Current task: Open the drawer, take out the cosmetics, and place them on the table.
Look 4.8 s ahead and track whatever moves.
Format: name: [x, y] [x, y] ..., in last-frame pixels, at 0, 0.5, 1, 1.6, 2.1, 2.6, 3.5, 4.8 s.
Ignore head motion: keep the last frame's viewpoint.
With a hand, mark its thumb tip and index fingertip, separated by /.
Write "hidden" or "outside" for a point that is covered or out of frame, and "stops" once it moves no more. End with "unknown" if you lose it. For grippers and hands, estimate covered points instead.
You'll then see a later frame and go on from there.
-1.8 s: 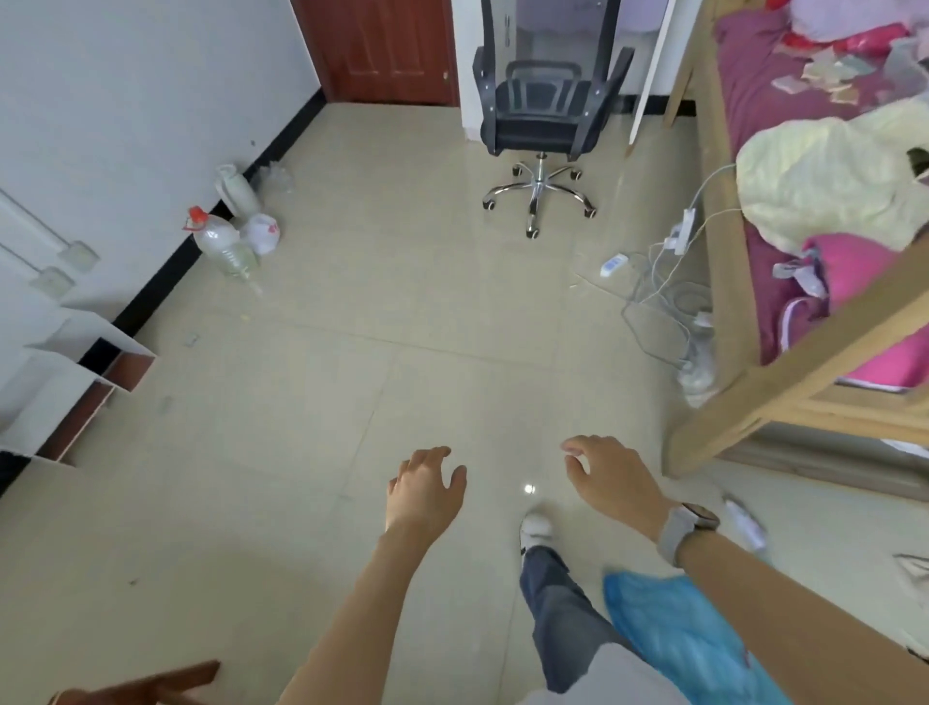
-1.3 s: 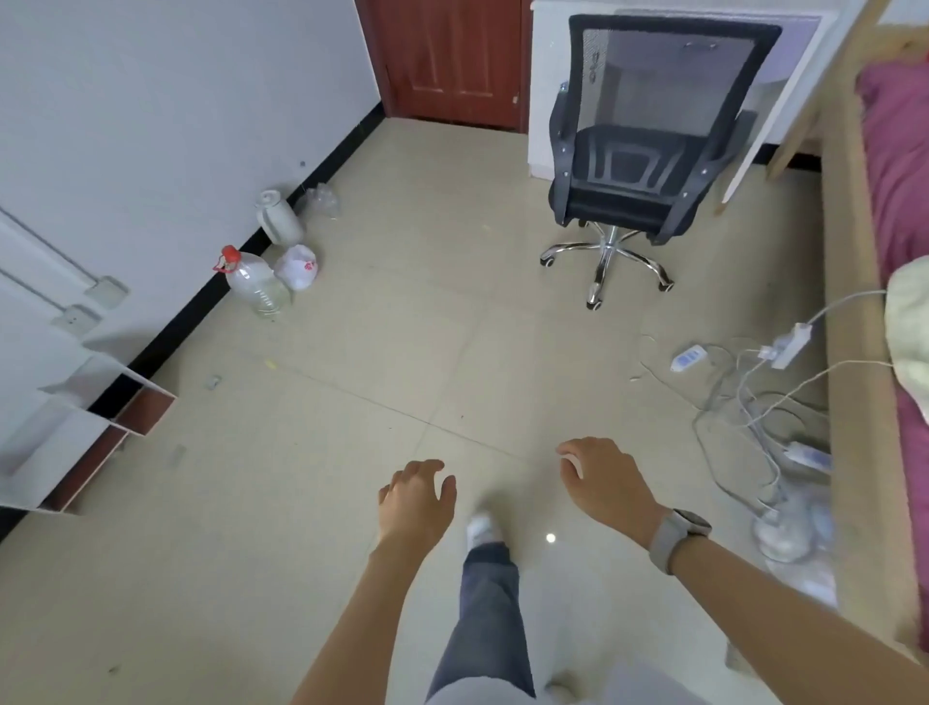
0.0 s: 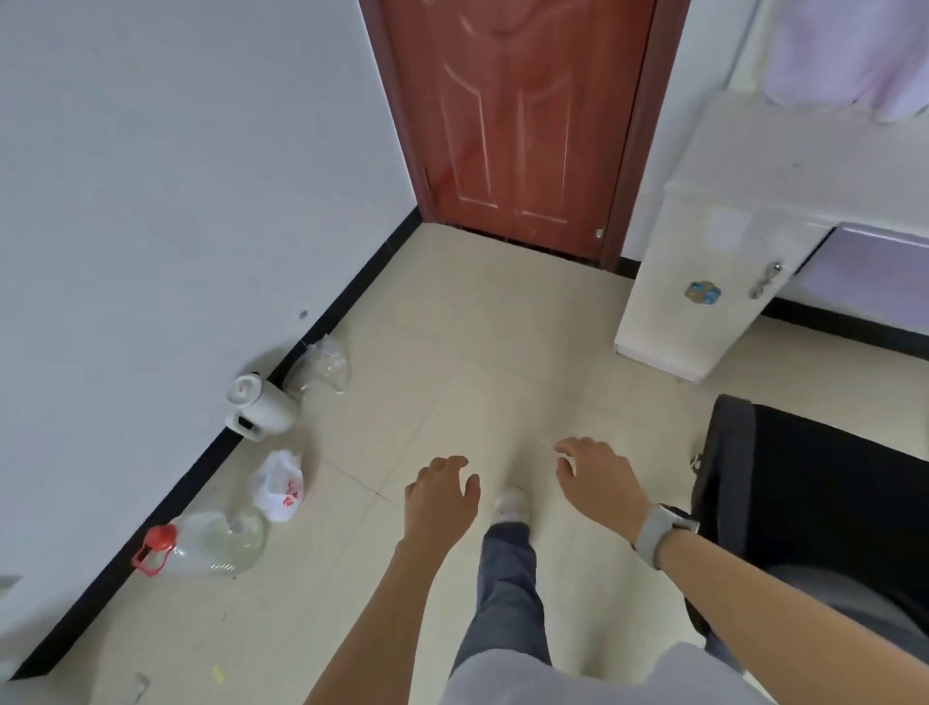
lilac-fronted desk drawer: [871, 276] [871, 276] [871, 276] [871, 276] outside outside outside outside
left hand: [472, 472]/[464, 457] [622, 256]/[619, 256] [813, 201]/[818, 203] outside outside outside outside [903, 341]/[901, 338]
right hand: [564, 455]/[554, 445] [683, 288]/[681, 286] [840, 266]/[835, 270] outside outside outside outside outside

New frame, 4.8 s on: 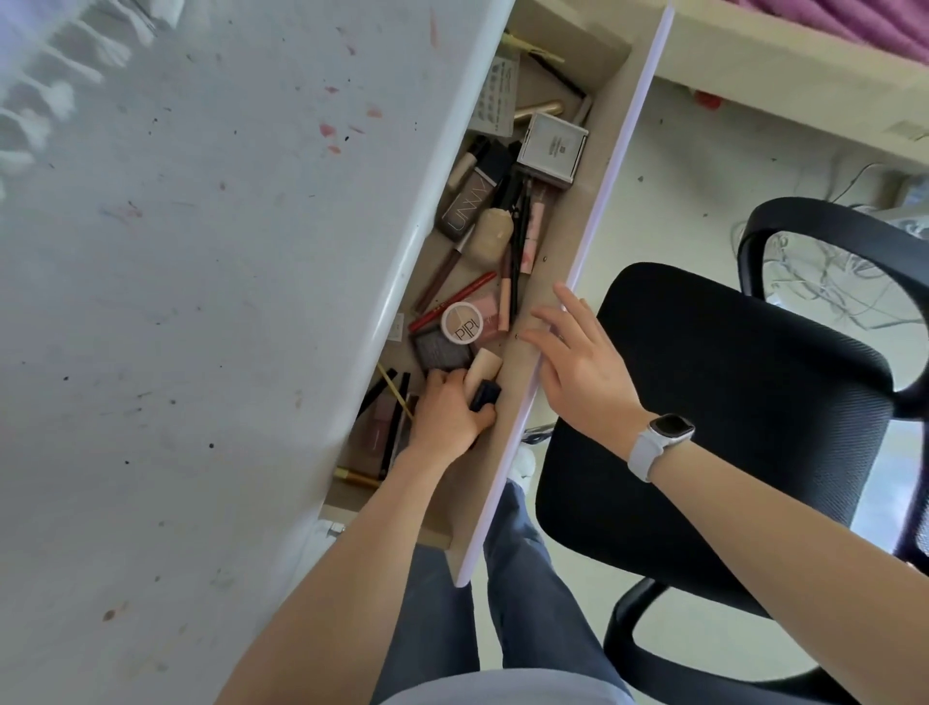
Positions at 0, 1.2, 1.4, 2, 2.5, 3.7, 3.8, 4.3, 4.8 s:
flat peach cosmetic bottle: [482, 368] [206, 265] [130, 268] [45, 301] [91, 300] [96, 287] stops
navy lipstick tube: [485, 394] [259, 309] [189, 306] [127, 272] [89, 262] [95, 248] stops
small round white jar: [462, 323] [405, 238] [239, 241] [114, 215] stops
grey makeup case with white label: [406, 437] [406, 437] [406, 437] [406, 437] [406, 437] [406, 437] [406, 437] [441, 426] [441, 439]
square black compact: [440, 349] [440, 349] [440, 349] [440, 349] [440, 349] [440, 349] [440, 349] [437, 372] [452, 376]
left hand: [491, 402]/[468, 381] [246, 280]/[186, 254] [156, 276]/[92, 266] [82, 343]/[43, 301] [146, 326]/[77, 304] [421, 457]/[426, 434] [430, 455]/[424, 424] [458, 438]/[418, 425] [444, 455]/[414, 435]
right hand: [552, 351]/[532, 333] [406, 253]/[429, 190] [260, 277]/[257, 213] [171, 334]/[132, 316] [179, 275]/[138, 254] [475, 374]/[454, 351] [462, 362]/[443, 333] [464, 360]/[452, 333] [476, 358]/[469, 340]

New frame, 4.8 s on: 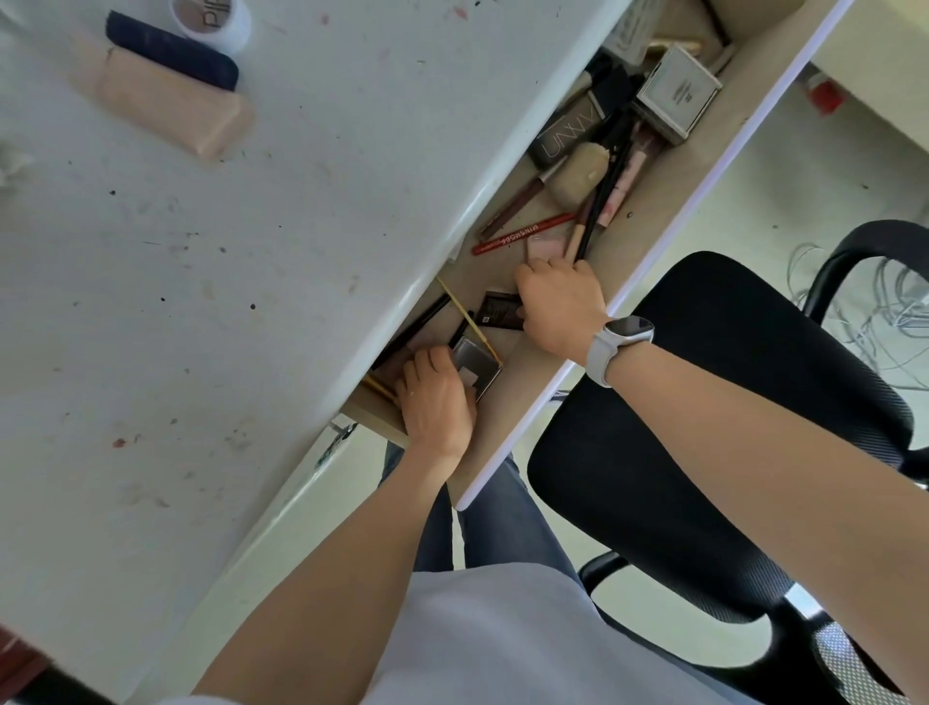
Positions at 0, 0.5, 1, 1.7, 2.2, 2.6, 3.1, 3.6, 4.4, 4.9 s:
grey makeup case with white label: [469, 371] [478, 376] [239, 323] [75, 277] [57, 233] stops
square black compact: [502, 310] [518, 300] [354, 207] [113, 199] [83, 148] [92, 150] stops
yellow-handled makeup brush: [380, 388] [380, 388] [380, 388] hidden hidden hidden [381, 379] [382, 374] [383, 366] [379, 385]
dusty pink lip gloss: hidden [403, 359] [403, 359] [403, 359] [403, 359] [403, 359] [403, 359] [403, 359] [383, 332] [364, 306]
black pencil and thin yellow brush pair: [467, 323] [467, 323] [467, 323] [467, 323] [467, 323] [467, 323] [474, 371] [477, 359] [549, 285] [510, 214]
left hand: [466, 387]/[441, 359] [474, 385]/[464, 365] [203, 313]/[171, 297] [133, 314]/[45, 258] [133, 273]/[40, 227] [366, 374]/[379, 349] [414, 452]/[421, 436] [400, 412]/[407, 400] [442, 381]/[446, 363] [362, 294]/[385, 286]
right hand: [529, 300]/[526, 279] [540, 292]/[533, 269] [405, 199]/[390, 149] [174, 240]/[140, 190] [181, 221]/[114, 161] [477, 325]/[457, 320] [488, 329]/[510, 304] [497, 325]/[495, 324] [544, 282]/[534, 270] [494, 202]/[472, 236]

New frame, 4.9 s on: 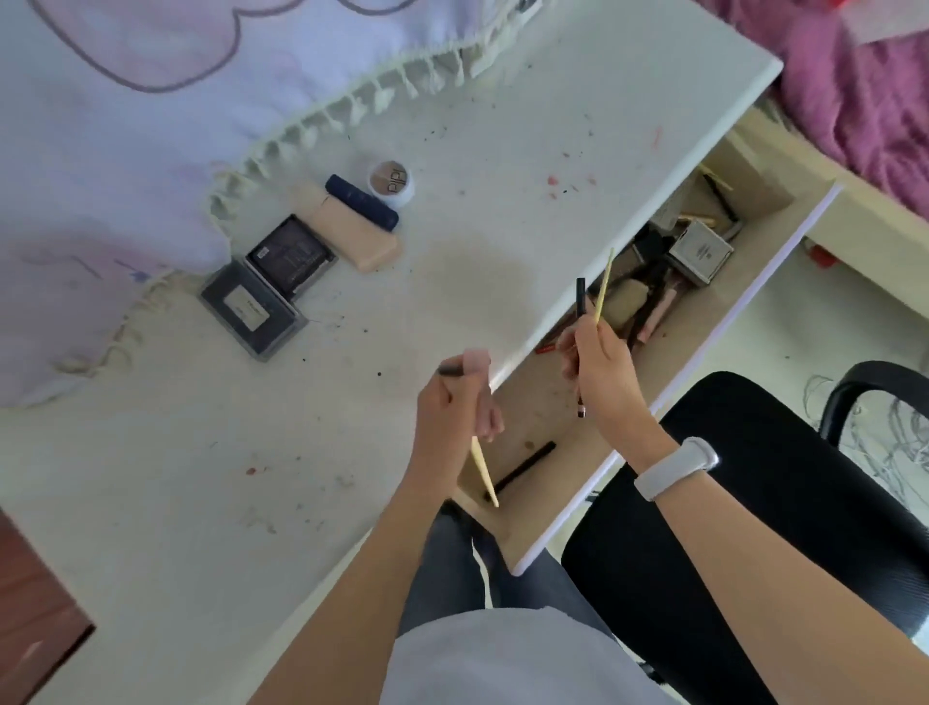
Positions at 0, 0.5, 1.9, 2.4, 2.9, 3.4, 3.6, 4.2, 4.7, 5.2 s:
yellow-handled makeup brush: [476, 443] [225, 480] [201, 449] [190, 449] [230, 385] stops
dusty pink lip gloss: [478, 381] [179, 406] [182, 345] [217, 353] stops
black pencil and thin yellow brush pair: [588, 327] [249, 374] [226, 348] [248, 356] [235, 344] stops
black eyeliner pen: [520, 471] [520, 471] [520, 471] [520, 471] [520, 471] [520, 471] [527, 467] [544, 458] [529, 435] [461, 407]
small pink blush compact: [594, 364] [594, 364] [594, 364] [594, 364] [594, 364] [594, 364] [594, 364] [587, 353] [591, 358] [538, 366]
slim peach concealer tube: [617, 359] [617, 359] [617, 359] [617, 359] [617, 359] [617, 359] [617, 359] hidden hidden [488, 350]
left hand: [475, 372]/[494, 368] [166, 397]/[202, 415] [181, 352]/[144, 317] [214, 455]/[155, 425] [237, 387]/[193, 362] [428, 449]/[439, 420] [550, 476]/[559, 455] [535, 465]/[535, 460] [520, 441]/[522, 428] [481, 363]/[499, 374]
right hand: [577, 318]/[559, 339] [276, 397]/[237, 353] [265, 414]/[254, 379] [288, 432]/[283, 389] [276, 424]/[264, 378] [539, 452]/[529, 427] [609, 435]/[601, 413] [585, 357]/[606, 343] [581, 361]/[587, 369] [559, 347]/[527, 358]

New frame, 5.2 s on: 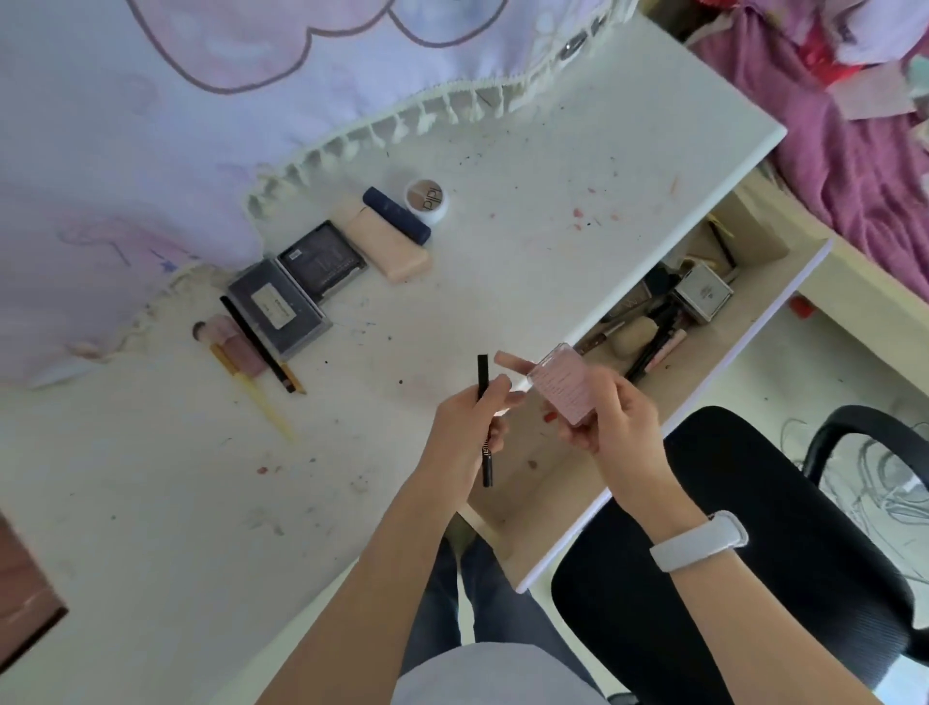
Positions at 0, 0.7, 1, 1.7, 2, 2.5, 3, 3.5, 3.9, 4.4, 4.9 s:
black eyeliner pen: [485, 419] [162, 462] [148, 430] [154, 408] [169, 411] stops
small pink blush compact: [565, 384] [308, 378] [200, 378] [196, 368] [188, 372] [201, 372] stops
slim peach concealer tube: [515, 365] [197, 470] [172, 434] [178, 406] stops
red cosmetic pencil: [582, 387] [582, 387] [582, 387] [582, 387] [582, 387] [582, 387] [582, 387] [611, 383] [611, 393] [626, 357] [459, 162]
beige foundation bottle with black cap: [636, 334] [636, 334] [636, 334] [636, 334] [636, 334] [636, 334] [636, 334] [639, 333] [634, 336] [682, 331] [571, 166]
left hand: [507, 377]/[524, 389] [150, 416]/[176, 427] [143, 393]/[153, 410] [175, 426]/[153, 395] [184, 425]/[155, 389] [224, 411]/[210, 375] [589, 417]/[601, 400] [586, 390]/[590, 380] [591, 396]/[594, 387] [627, 347]/[639, 336] [454, 160]/[462, 150]
right hand: [587, 366]/[555, 375] [314, 372]/[308, 372] [200, 386]/[201, 380] [210, 400]/[200, 385] [238, 423]/[200, 391] [320, 426]/[293, 412] [644, 421]/[632, 393] [674, 336]/[665, 311] [676, 311]/[661, 298] [692, 305]/[688, 302] [610, 170]/[607, 171]

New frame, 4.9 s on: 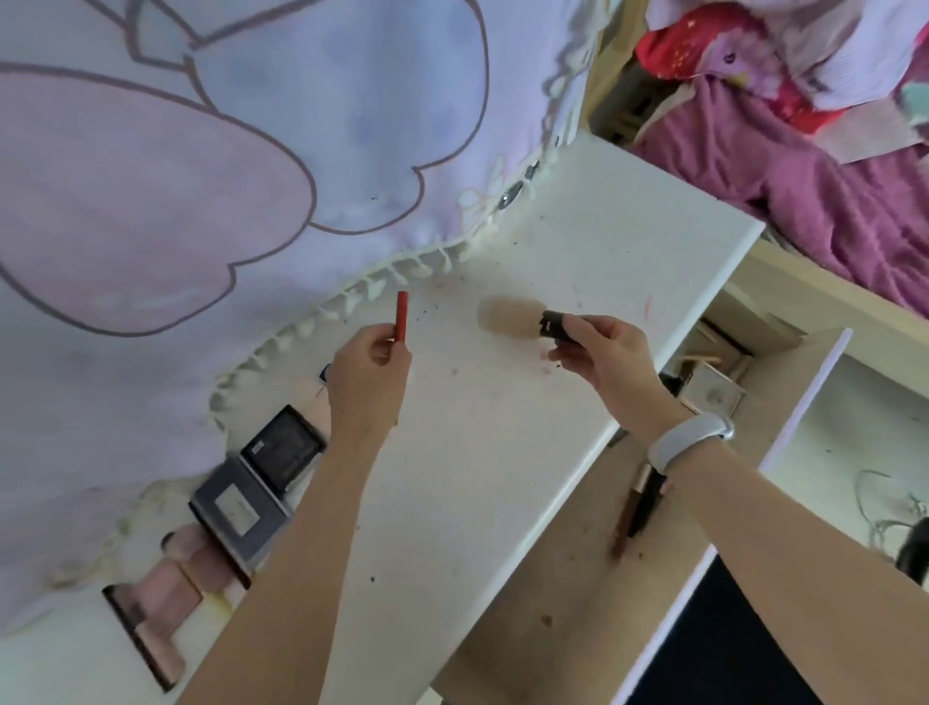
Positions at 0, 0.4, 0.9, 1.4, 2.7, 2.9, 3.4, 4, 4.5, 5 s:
red cosmetic pencil: [401, 342] [419, 354] [436, 357] [426, 368] stops
beige foundation bottle with black cap: [523, 318] [463, 311] [446, 330] [436, 337] stops
bunch of dark makeup pencils: [643, 504] [643, 504] [643, 504] [643, 504] [659, 494] [661, 494] [590, 536] [361, 631] outside outside
slim pale pink tube: [679, 469] [679, 469] [679, 469] [679, 469] hidden hidden [667, 479] [395, 569] [211, 622] [58, 656]
long black makeup pencil: hidden hidden hidden hidden hidden hidden [603, 532] [384, 599] [254, 683] [113, 692]
left hand: [395, 343]/[402, 330] [413, 329]/[392, 314] [422, 392]/[418, 367] [438, 431]/[432, 397] [658, 509]/[649, 508] [647, 511]/[647, 520] [566, 570]/[563, 592] [382, 678]/[401, 686] outside outside
right hand: [563, 320]/[560, 323] [485, 335]/[494, 330] [476, 354]/[482, 341] [475, 372]/[481, 341] [685, 465]/[666, 462] [678, 471]/[659, 462] [674, 478]/[653, 469] [370, 580]/[383, 590] [212, 629]/[212, 633] [85, 650]/[101, 655]

